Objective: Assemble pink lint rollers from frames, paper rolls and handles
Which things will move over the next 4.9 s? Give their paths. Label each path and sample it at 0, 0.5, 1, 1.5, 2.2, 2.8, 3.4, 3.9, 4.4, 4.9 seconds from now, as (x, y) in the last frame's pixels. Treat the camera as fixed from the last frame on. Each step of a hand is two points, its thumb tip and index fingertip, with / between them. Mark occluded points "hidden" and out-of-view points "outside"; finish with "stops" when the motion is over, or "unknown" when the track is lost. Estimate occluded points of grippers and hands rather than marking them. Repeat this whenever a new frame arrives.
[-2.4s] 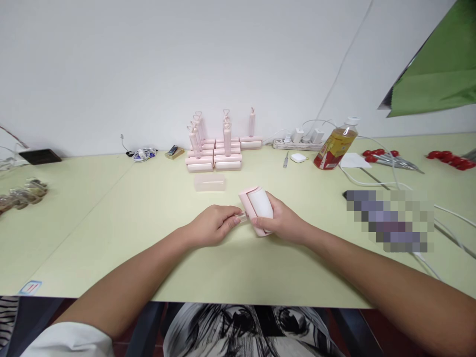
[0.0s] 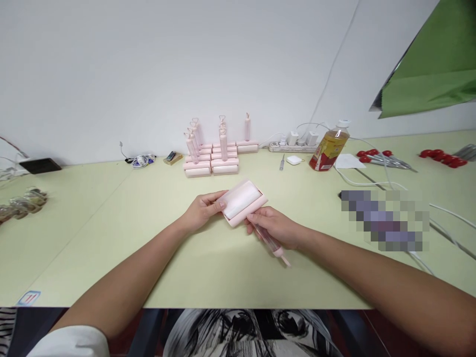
pink lint roller: (248, 209) (247, 205) (241, 205) (244, 199) (255, 172) (253, 149) (248, 142) (249, 146) stops
pink lint roller frame: (225, 165) (225, 165) (225, 165) (225, 165) (225, 165) (225, 165) (225, 165) (224, 163) (229, 167) (228, 185)
translucent pink handle tube: (224, 149) (224, 149) (224, 149) (224, 149) (224, 149) (224, 149) (224, 149) (223, 145) (228, 147) (245, 170)
left hand: (229, 204)/(235, 193) (237, 220)/(238, 197) (231, 202)/(228, 217) (230, 199)/(231, 206) (229, 202)/(230, 197) (230, 206)/(232, 205) (232, 208)/(234, 208) (232, 210)/(235, 208) (231, 208)/(233, 207) (229, 198)/(231, 189)
right hand: (244, 215)/(248, 227) (257, 200)/(244, 219) (250, 218)/(243, 209) (243, 239)/(230, 225) (243, 201)/(245, 179) (241, 170)/(245, 157) (242, 152)/(238, 149) (220, 156)/(223, 158) (226, 158)/(229, 161) (236, 170)/(235, 180)

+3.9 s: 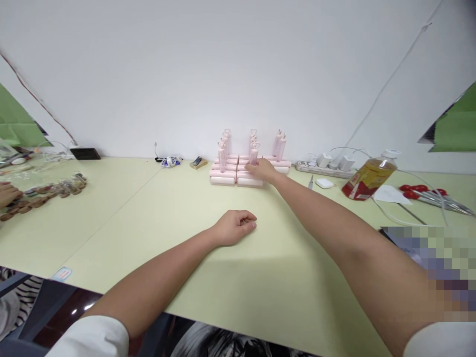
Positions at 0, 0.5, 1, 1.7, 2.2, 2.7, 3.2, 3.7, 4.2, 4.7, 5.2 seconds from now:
pink lint roller frame: (251, 176) (257, 180) (260, 200) (284, 212) (256, 199) (259, 229) (260, 227) (261, 225) (262, 227) (269, 236) (269, 236)
clear plastic roller cover: hidden hidden (251, 207) (231, 195) (237, 199) stops
white paper roll: hidden hidden hidden (271, 213) (244, 193) (259, 215) (260, 215) (260, 211) (257, 204) (260, 211) (259, 212)
translucent pink handle tube: (253, 158) (259, 161) (283, 189) (314, 205) (282, 207) (273, 259) (262, 254) (259, 252) (257, 252) (280, 265) (280, 265)
pink heart-shaped handle cap: hidden hidden (319, 179) (351, 202) (322, 219) (292, 300) (267, 291) (262, 286) (258, 285) (294, 304) (294, 304)
left hand: (255, 225)/(257, 224) (254, 223)/(255, 222) (257, 212)/(256, 204) (222, 198)/(218, 184) (249, 201)/(248, 202) (254, 215)/(255, 222) (254, 208)/(250, 215) (255, 205)/(250, 211) (254, 207)/(246, 205) (256, 215)/(241, 203) (255, 213)/(240, 203)
right hand: (247, 167)/(248, 170) (253, 171)/(255, 175) (269, 186)/(264, 195) (293, 197)/(287, 202) (268, 230)/(262, 214) (273, 222)/(274, 213) (272, 223)/(279, 217) (269, 217)/(282, 217) (269, 220)/(277, 218) (279, 222)/(271, 204) (276, 221)/(268, 210)

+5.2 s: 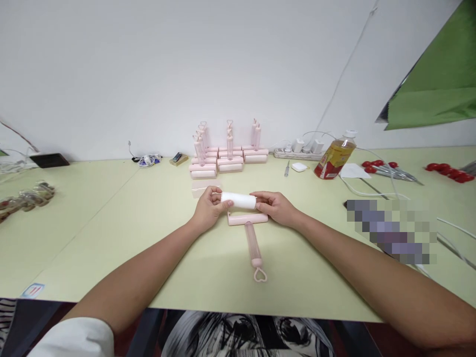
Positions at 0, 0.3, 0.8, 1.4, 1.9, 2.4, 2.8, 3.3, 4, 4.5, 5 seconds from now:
clear plastic roller cover: (203, 188) (203, 188) (203, 188) (203, 188) (203, 188) (203, 188) (203, 188) (203, 188) (209, 187) (211, 187) (217, 187)
white paper roll: (239, 200) (239, 202) (238, 200) (243, 192) (250, 186) (189, 170) (186, 181) (194, 181) stops
round pink end cap: hidden (257, 203) (255, 205) (220, 200) stops
round pink end cap: hidden (221, 200) (217, 198) (220, 199) (220, 203) (221, 206) (221, 206) (209, 200) stops
translucent pink handle tube: (252, 242) (252, 242) (252, 242) (252, 242) (252, 242) (252, 242) (252, 242) (252, 242) (252, 242) (252, 242) (255, 253)
pink heart-shaped handle cap: (259, 272) (259, 272) (259, 272) (259, 272) (259, 272) (259, 272) (259, 272) (259, 272) (259, 272) (259, 272) (262, 281)
left hand: (234, 202)/(221, 194) (234, 203)/(221, 198) (232, 201)/(215, 195) (234, 201)/(221, 197) (225, 204)/(223, 204) (198, 179)/(188, 172) (196, 185)/(186, 183) (203, 185)/(194, 183) (200, 182)/(196, 181) (212, 202)/(207, 206) (222, 203)/(216, 209)
right hand: (255, 207)/(248, 198) (255, 207)/(246, 201) (256, 207)/(249, 198) (257, 189)/(260, 194) (257, 179)/(262, 181) (225, 187)/(219, 179) (239, 209)/(225, 207) (218, 207)/(212, 209) (229, 187)/(218, 183) (222, 199)/(216, 179) (246, 236)/(264, 238)

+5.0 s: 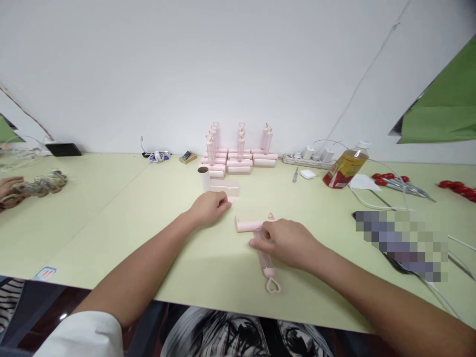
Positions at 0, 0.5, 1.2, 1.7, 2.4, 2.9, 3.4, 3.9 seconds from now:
pink lint roller frame: (254, 225) (243, 232) (241, 231) (243, 226) (217, 183) (225, 201) stops
translucent pink handle tube: (264, 255) (258, 228) (258, 229) (259, 225) (213, 215) (211, 232) (213, 223) (212, 224)
left hand: (230, 204)/(223, 210) (245, 212)/(252, 219) (251, 232)/(257, 231) (250, 225)/(254, 224) (216, 185)/(216, 185) (224, 198)/(224, 198) (222, 195)/(227, 193) (224, 194)/(227, 188)
right hand: (253, 239)/(270, 242) (257, 234)/(255, 228) (255, 234)/(253, 233) (256, 231)/(250, 224) (212, 225)/(215, 222) (210, 240)/(215, 237) (213, 231)/(212, 226) (213, 232)/(207, 218)

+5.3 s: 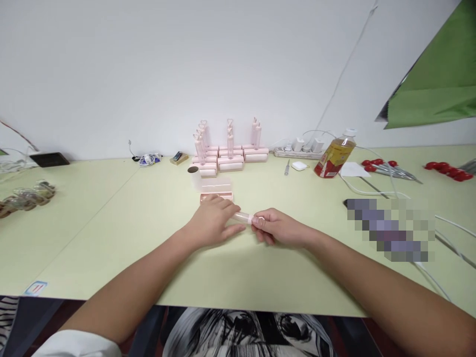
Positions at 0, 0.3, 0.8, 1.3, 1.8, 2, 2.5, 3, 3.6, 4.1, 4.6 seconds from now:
translucent pink handle tube: (238, 216) (239, 225) (240, 223) (240, 223) (240, 222) (216, 196) (216, 187) (224, 199) (226, 204) (237, 217) (196, 181)
pink heart-shaped handle cap: (254, 219) (252, 225) (251, 224) (251, 222) (251, 221) (266, 206) (256, 214) (259, 212) (252, 218) (246, 221) hidden
left hand: (243, 226)/(238, 215) (248, 232)/(238, 224) (252, 230)/(240, 223) (258, 230)/(242, 225) (260, 231)/(241, 227) (237, 196)/(220, 207) (222, 193)/(219, 178) (225, 203)/(221, 180) (233, 213)/(231, 195) (242, 231)/(241, 226) (205, 195)/(201, 193)
right hand: (249, 219)/(256, 233) (247, 224)/(256, 240) (250, 222)/(258, 238) (250, 220)/(262, 236) (251, 219)/(263, 235) (266, 205)/(273, 220) (253, 214)/(261, 220) (257, 211)/(261, 215) (251, 219)/(255, 221) (252, 229)/(243, 227) (251, 229)/(242, 222)

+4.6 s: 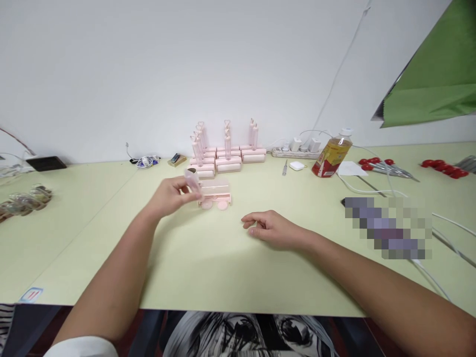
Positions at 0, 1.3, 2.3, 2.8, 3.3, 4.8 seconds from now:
translucent pink handle tube: (193, 183) (189, 195) (189, 195) (189, 195) (189, 195) hidden
pink lint roller: (228, 161) (228, 161) (228, 160) (243, 161) (225, 191) (196, 182)
clear plastic roller cover: hidden hidden (229, 169) (246, 169) (244, 196) (244, 192)
left hand: (202, 196)/(199, 195) (171, 177)/(172, 191) (174, 179)/(174, 190) (147, 166)/(153, 177) (229, 201)/(231, 196) (193, 181)/(197, 179)
right hand: (249, 231)/(241, 223) (250, 233)/(243, 228) (238, 169)/(238, 155) (251, 168)/(255, 160) (244, 177)/(249, 154) (249, 197)/(244, 184)

